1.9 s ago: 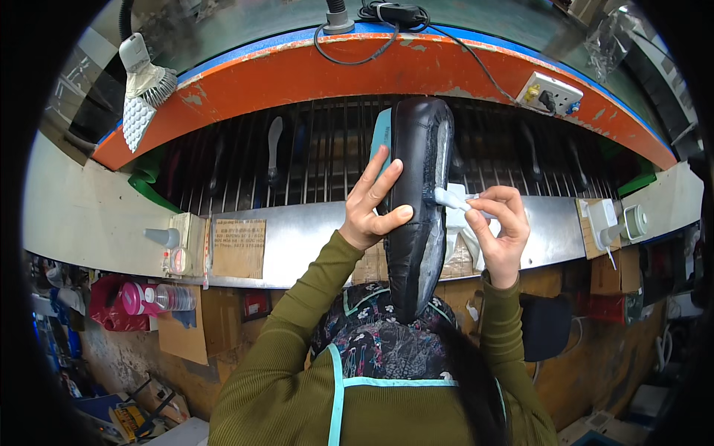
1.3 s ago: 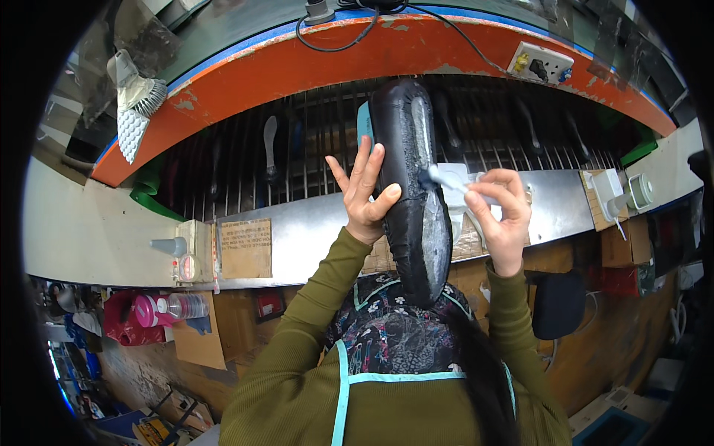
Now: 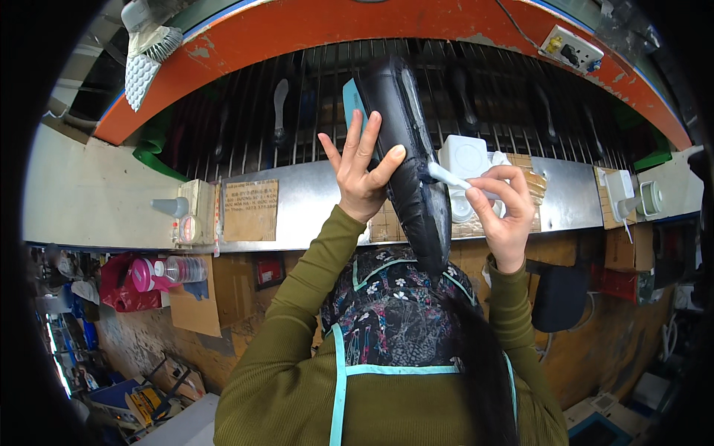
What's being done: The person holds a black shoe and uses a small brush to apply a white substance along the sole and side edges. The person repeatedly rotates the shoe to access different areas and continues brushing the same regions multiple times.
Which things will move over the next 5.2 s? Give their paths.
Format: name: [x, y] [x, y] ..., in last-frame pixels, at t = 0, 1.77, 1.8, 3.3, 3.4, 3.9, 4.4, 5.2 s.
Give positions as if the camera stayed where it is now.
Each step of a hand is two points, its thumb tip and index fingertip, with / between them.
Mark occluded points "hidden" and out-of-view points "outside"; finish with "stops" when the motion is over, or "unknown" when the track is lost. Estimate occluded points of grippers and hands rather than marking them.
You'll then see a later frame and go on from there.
black shoe on teal last: [408, 167] [416, 176] [417, 176] [427, 184] [431, 187] [436, 208] [393, 193] [367, 177]
small white brush: [455, 181] [467, 206] [467, 201] [454, 177] [452, 174] [454, 185] [494, 215] [476, 221]
left hand: [405, 159]/[407, 151] [410, 170]/[401, 121] [410, 171]/[401, 121] [439, 241]/[433, 183] [442, 246]/[441, 192] [434, 269]/[455, 228] [347, 217]/[387, 181] [321, 141]/[392, 143]
right hand: [468, 190]/[472, 181] [479, 216]/[482, 206] [478, 212]/[481, 203] [463, 183]/[465, 172] [462, 179]/[464, 168] [466, 177]/[463, 168] [502, 225]/[503, 225] [482, 222]/[479, 231]

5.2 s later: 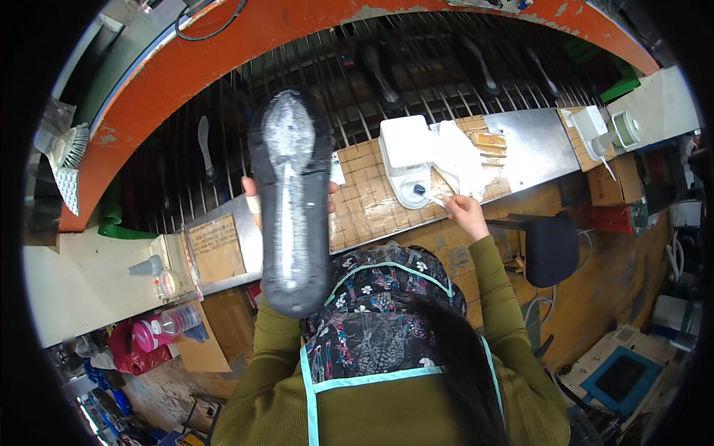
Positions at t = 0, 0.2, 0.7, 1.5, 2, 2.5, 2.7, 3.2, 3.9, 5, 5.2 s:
black shoe on teal last: [292, 203] [334, 184] [339, 178] [319, 193] [317, 196] [323, 196] [330, 193] [332, 190] [338, 181] [297, 196] [297, 195]
small white brush: [436, 200] [429, 174] [369, 141] [346, 113] [356, 133] [365, 143] [360, 104] [375, 132] [387, 159] [349, 183] [347, 176]
left hand: [237, 183]/[308, 158] [284, 170]/[327, 158] [321, 192]/[330, 152] [305, 207]/[308, 162] [293, 195]/[312, 156] [298, 186]/[318, 154] [302, 187]/[323, 155] [308, 176]/[328, 149] [308, 166]/[330, 145] [264, 192]/[278, 166] [260, 192]/[280, 164]
right hand: [443, 200]/[443, 209] [437, 182]/[438, 179] [387, 151]/[389, 139] [364, 118]/[365, 106] [372, 137]/[375, 124] [381, 143]/[384, 132] [378, 114]/[383, 103] [391, 133]/[394, 123] [405, 162]/[410, 150] [369, 192]/[373, 183] [367, 184]/[369, 173]

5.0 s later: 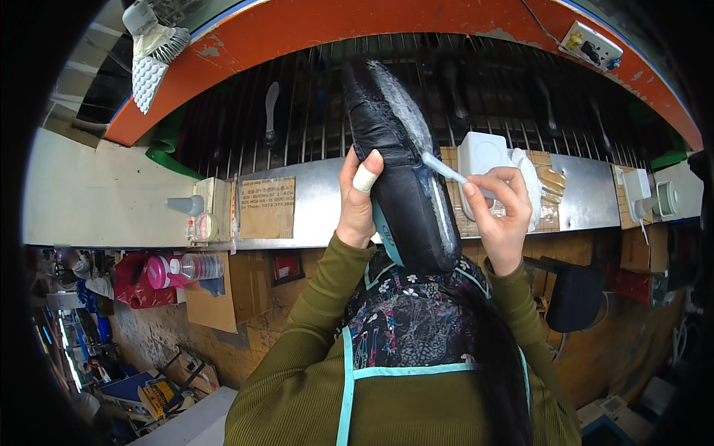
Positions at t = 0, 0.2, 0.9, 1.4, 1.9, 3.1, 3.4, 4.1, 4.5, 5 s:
black shoe on teal last: [402, 169] [402, 169] [393, 152] [399, 154] [408, 168] [393, 209] [390, 195] [373, 154] [361, 129] [362, 129]
black shoe on teal last: [455, 91] [455, 91] [455, 91] [455, 91] [455, 91] [455, 91] [455, 91] hidden hidden [440, 109]
small white brush: [451, 173] [451, 166] [453, 204] [460, 217] [464, 203] [414, 190] [421, 173] [402, 108] [421, 111] [449, 117]
left hand: [375, 153]/[387, 137] [373, 152]/[388, 136] [366, 131]/[378, 122] [368, 120]/[386, 120] [384, 118]/[412, 128] [422, 207]/[456, 242] [414, 175]/[443, 216] [352, 137]/[381, 140] [351, 118]/[362, 115] [343, 123]/[356, 121]
right hand: [467, 186]/[472, 180] [467, 179]/[472, 169] [465, 210]/[468, 201] [471, 222]/[474, 211] [472, 208]/[476, 197] [426, 187]/[415, 175] [434, 157]/[428, 146] [417, 113]/[419, 110] [445, 115]/[451, 118] [447, 94]/[447, 92]

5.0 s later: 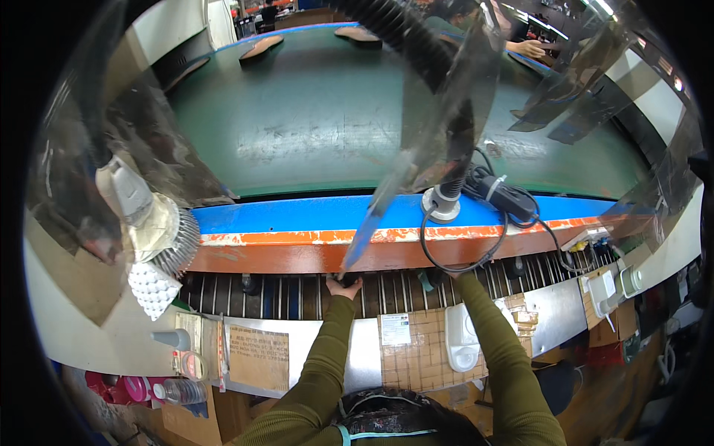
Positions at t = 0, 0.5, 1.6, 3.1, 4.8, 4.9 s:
black shoe on teal last: [431, 278] [426, 357] [355, 401] [455, 410] [455, 397] [455, 395]
small white brush: [448, 310] [479, 325] [470, 357] [511, 351] [490, 401] [494, 398]
left hand: [328, 267]/[340, 266] [416, 377]/[440, 354] [372, 432]/[336, 374] [449, 402]/[460, 407] [450, 389]/[460, 395] [450, 388]/[460, 393]
right hand: [434, 252]/[433, 247] [483, 371]/[478, 342] [475, 360]/[477, 359] [517, 360]/[524, 352] [502, 400]/[505, 394] [507, 392]/[511, 385]

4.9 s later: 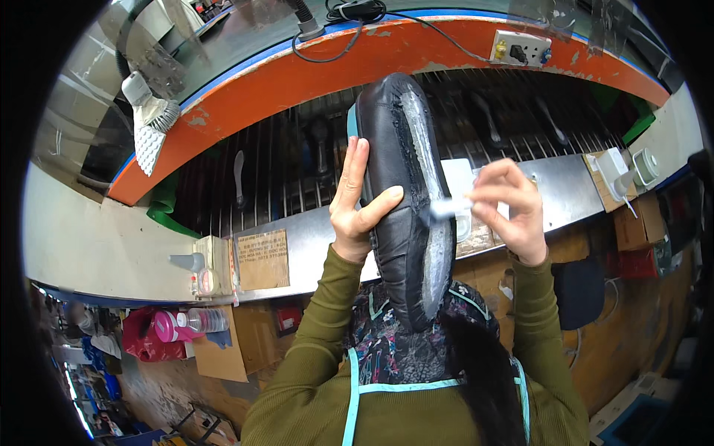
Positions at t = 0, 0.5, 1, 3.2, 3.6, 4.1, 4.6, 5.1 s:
black shoe on teal last: [403, 201] [399, 190] [403, 186] [401, 200] [396, 197] [402, 193] [412, 192] [419, 196]
small white brush: [455, 205] [461, 228] [459, 191] [453, 216] [462, 239] [455, 210] [469, 217] [456, 193]
left hand: [400, 198]/[401, 191] [401, 191]/[404, 181] [406, 191]/[413, 182] [393, 197]/[395, 167] [387, 195]/[382, 161] [391, 189]/[387, 155] [401, 193]/[391, 152] [415, 217]/[401, 166]
right hand: [471, 199]/[469, 183] [471, 237]/[469, 224] [474, 203]/[472, 189] [466, 228]/[464, 214] [471, 246]/[468, 235] [469, 219]/[466, 208] [479, 225]/[475, 213] [464, 201]/[457, 188]

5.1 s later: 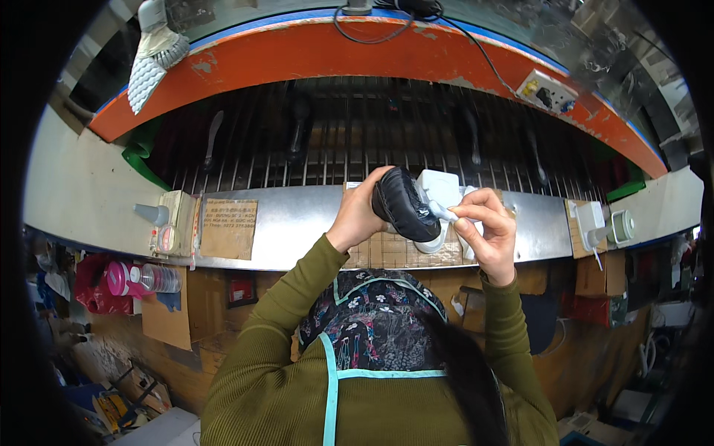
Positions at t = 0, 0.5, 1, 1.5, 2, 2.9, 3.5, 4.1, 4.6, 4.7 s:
black shoe on teal last: [406, 205] [408, 215] [414, 242] [347, 222] [297, 224] [392, 191] [382, 195] stops
small white brush: [448, 215] [429, 196] [424, 189] [449, 247] [443, 242] [419, 185] [423, 127] [422, 163] [424, 179] [424, 184]
left hand: [395, 225]/[396, 172] [410, 277]/[421, 226] [401, 305]/[426, 273] [280, 241]/[330, 161] [290, 213]/[323, 200] [377, 209]/[380, 169] [376, 227]/[371, 175] [370, 195]/[381, 169] [368, 179]/[387, 171] [368, 177]/[387, 171]
right hand: [454, 224]/[451, 211] [434, 203]/[429, 190] [430, 199]/[425, 187] [455, 253]/[457, 251] [451, 246]/[452, 247] [431, 201]/[433, 187] [432, 143]/[434, 130] [431, 171]/[432, 158] [434, 187]/[435, 174] [435, 192]/[436, 179]

